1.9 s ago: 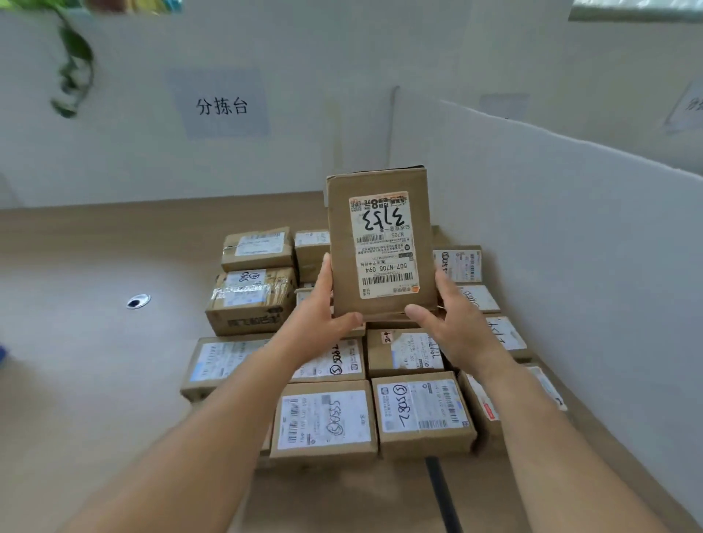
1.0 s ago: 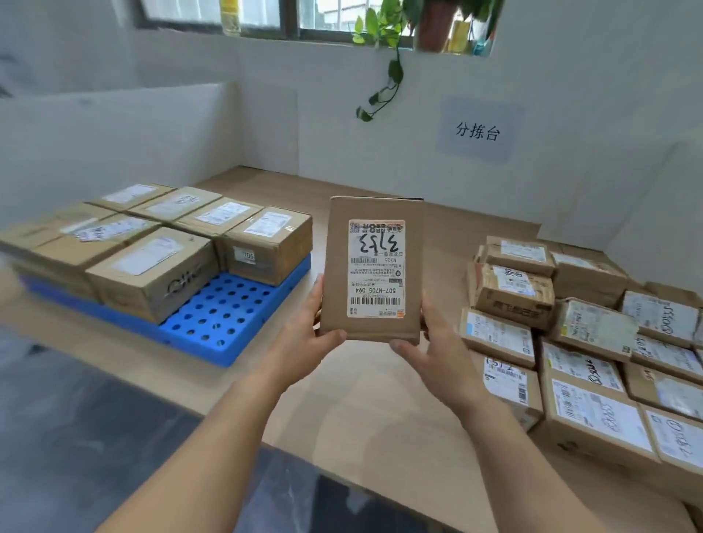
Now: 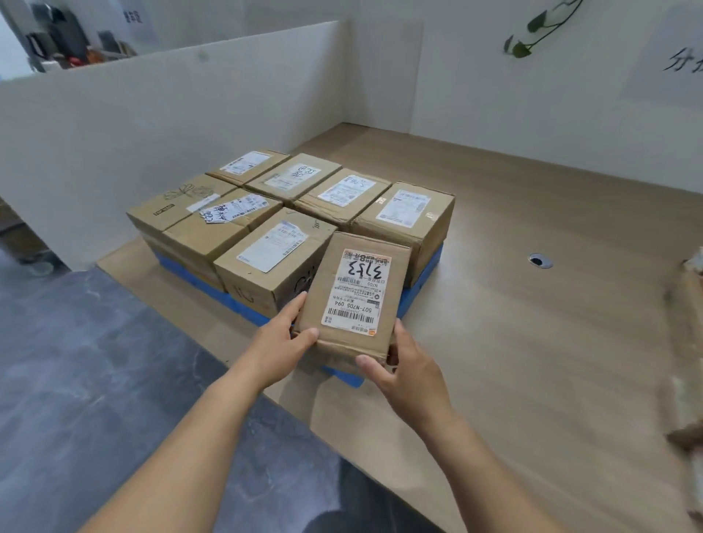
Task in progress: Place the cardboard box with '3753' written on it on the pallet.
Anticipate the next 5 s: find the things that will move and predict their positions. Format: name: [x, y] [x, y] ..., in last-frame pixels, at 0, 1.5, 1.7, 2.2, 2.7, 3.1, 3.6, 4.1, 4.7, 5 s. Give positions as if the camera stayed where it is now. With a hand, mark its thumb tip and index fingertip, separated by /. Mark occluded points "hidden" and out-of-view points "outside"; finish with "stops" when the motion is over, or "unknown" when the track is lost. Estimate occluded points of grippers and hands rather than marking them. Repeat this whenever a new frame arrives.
cardboard box marked 3753: [354, 299] [339, 285] [339, 285] [339, 285] [339, 285] [339, 285] [345, 292] [347, 289] [332, 277] [332, 277]
left hand: [314, 326]/[305, 287] [289, 262]/[305, 243] [315, 232]/[327, 214] [358, 215]/[371, 204] [352, 228]/[365, 214] [305, 248]/[313, 228] [305, 261]/[318, 244] [311, 270]/[319, 242] [218, 201]/[228, 182] [172, 193]/[176, 174]
right hand: [358, 355]/[384, 313] [351, 293]/[387, 294] [391, 265]/[418, 265] [418, 226]/[427, 231] [410, 245]/[416, 234] [371, 269]/[388, 274] [371, 289]/[375, 293] [373, 283]/[381, 288] [264, 225]/[290, 217] [224, 219]/[246, 214]

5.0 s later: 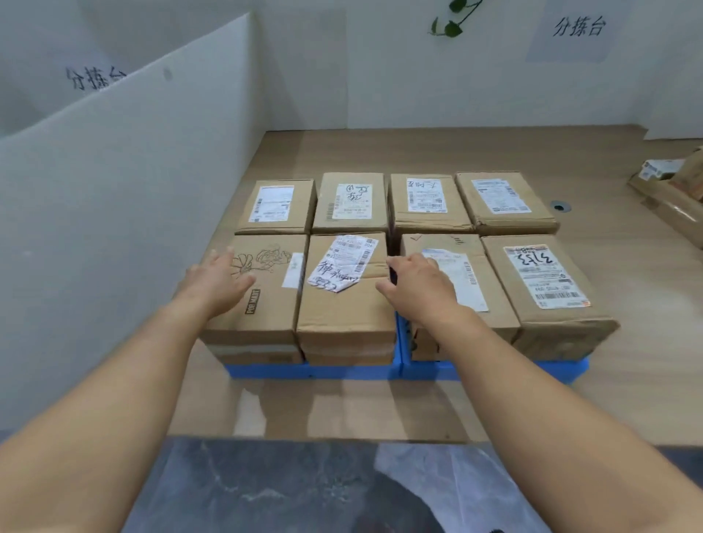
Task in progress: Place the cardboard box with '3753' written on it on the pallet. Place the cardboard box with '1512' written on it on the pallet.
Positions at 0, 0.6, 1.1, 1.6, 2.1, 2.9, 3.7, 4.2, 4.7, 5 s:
left hand: [252, 274]/[226, 248] [250, 283]/[249, 269] [255, 285]/[245, 268] [253, 248]/[245, 231] [251, 221]/[255, 223] [288, 197]/[278, 170] [540, 310]/[502, 264] outside outside outside
right hand: [383, 276]/[388, 261] [391, 280]/[388, 275] [385, 327]/[394, 276] [380, 270]/[390, 242] [363, 217]/[364, 204] [372, 207]/[376, 191] [575, 306]/[573, 287] outside outside outside

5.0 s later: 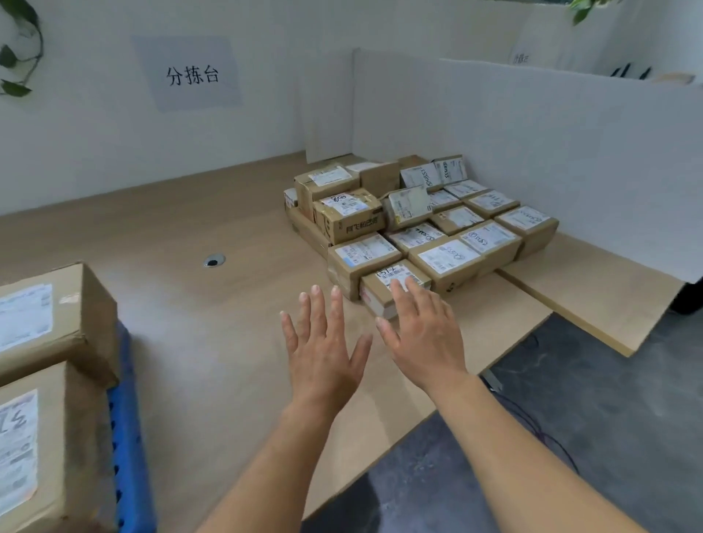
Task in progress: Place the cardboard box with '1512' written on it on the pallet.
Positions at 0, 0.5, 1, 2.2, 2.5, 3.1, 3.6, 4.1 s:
small cardboard box marked 1512: [393, 286] [393, 286] [388, 290] [337, 287] [256, 325] outside outside outside
left hand: [367, 333]/[330, 283] [384, 298]/[356, 276] [382, 294]/[373, 298] [336, 328]/[302, 290] [246, 380]/[205, 337] outside outside outside
right hand: [381, 321]/[398, 293] [415, 283]/[421, 263] [412, 282]/[411, 272] [367, 305]/[354, 259] [298, 339]/[280, 281] outside outside outside

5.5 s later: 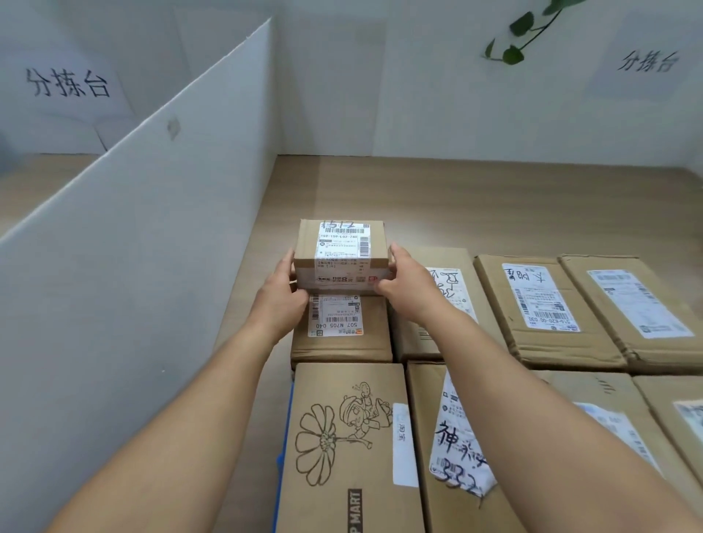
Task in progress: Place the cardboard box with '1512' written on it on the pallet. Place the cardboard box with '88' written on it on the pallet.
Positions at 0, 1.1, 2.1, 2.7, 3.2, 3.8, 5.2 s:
left hand: [305, 288]/[296, 245] outside/[702, 415] outside outside outside outside outside
right hand: [379, 283]/[383, 247] outside outside outside outside outside outside

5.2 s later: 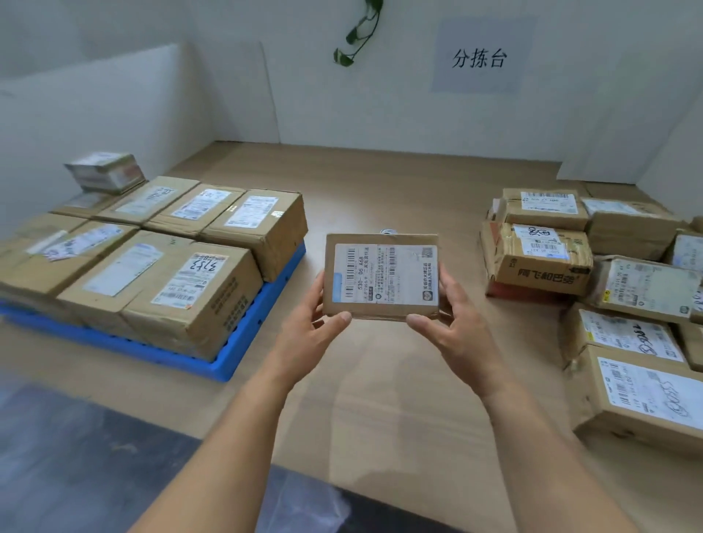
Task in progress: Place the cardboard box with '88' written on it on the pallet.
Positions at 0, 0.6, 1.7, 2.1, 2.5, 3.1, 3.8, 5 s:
cardboard box with blue-tabbed white label: [382, 276] [120, 283] outside [24, 214] [41, 192] [53, 183] [69, 186] [61, 183]
left hand: [348, 313]/[338, 263] [48, 333]/[37, 286] outside outside outside [25, 195]/[27, 171] [37, 208]/[46, 188] [32, 214]/[45, 191]
right hand: [404, 319]/[432, 261] [120, 327]/[162, 270] outside/[6, 206] [24, 224]/[53, 205] [32, 202]/[68, 192] [45, 190]/[70, 179] [72, 206]/[84, 191] [73, 206]/[83, 199]

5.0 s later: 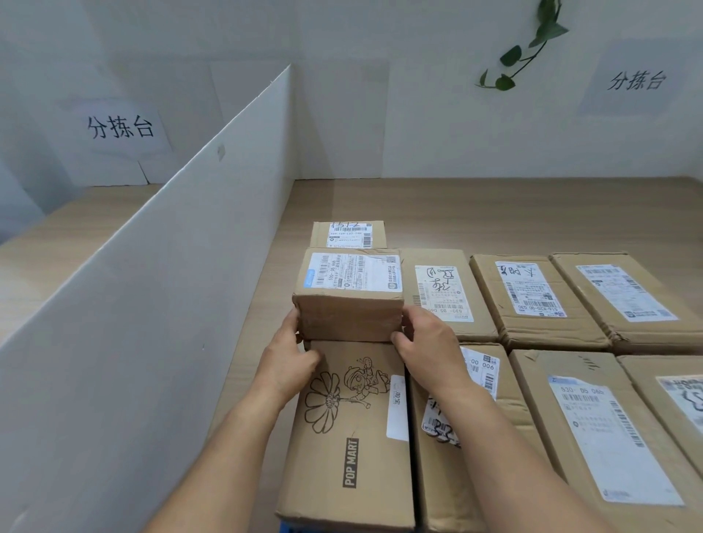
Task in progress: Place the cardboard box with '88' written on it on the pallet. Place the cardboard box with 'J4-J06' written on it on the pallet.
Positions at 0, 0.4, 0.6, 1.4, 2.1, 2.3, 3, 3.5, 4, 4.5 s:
left hand: [316, 351]/[316, 307] [308, 337]/[297, 290] [309, 317]/[281, 277] outside/[670, 384] outside outside outside outside outside outside
right hand: [395, 328]/[393, 311] [404, 326]/[405, 299] [424, 317]/[427, 288] outside outside outside outside outside outside outside

